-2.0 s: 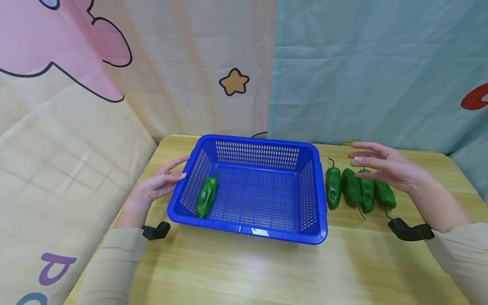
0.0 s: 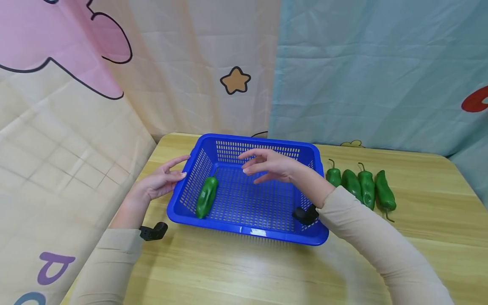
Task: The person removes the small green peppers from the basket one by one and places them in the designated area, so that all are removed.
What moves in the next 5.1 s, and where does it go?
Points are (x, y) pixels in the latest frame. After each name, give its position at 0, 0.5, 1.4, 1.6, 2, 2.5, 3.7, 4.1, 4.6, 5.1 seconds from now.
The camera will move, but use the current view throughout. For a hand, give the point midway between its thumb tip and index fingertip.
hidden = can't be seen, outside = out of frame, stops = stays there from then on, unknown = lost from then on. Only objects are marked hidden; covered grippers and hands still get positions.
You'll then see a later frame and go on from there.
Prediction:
green pepper: (207, 197) (207, 197) (207, 197) (207, 197) (208, 197) (209, 198) (205, 199) (207, 196) (212, 194) (215, 189)
right hand: (240, 165) (221, 175) (209, 187) (208, 186) (208, 185) (207, 188) (197, 189) (198, 185) (204, 182) (207, 176)

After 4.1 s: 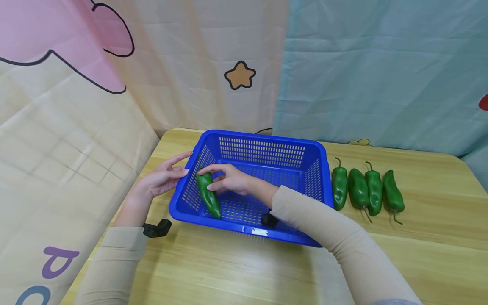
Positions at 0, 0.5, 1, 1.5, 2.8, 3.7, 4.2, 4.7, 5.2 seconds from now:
green pepper: (209, 194) (214, 192) (217, 187) (223, 187) (247, 175) (277, 170) (304, 170) (331, 170) (352, 173)
right hand: (201, 182) (206, 180) (209, 174) (215, 173) (242, 160) (274, 153) (301, 153) (329, 152) (352, 154)

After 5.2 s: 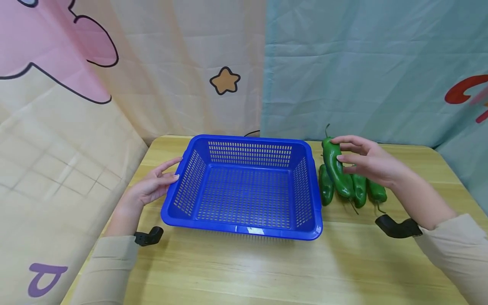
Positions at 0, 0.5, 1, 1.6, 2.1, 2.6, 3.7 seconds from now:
green pepper: (335, 168) (356, 168) (373, 170) (386, 174) (393, 182) hidden (391, 188)
right hand: (334, 150) (358, 151) (378, 155) (391, 162) (400, 171) unknown

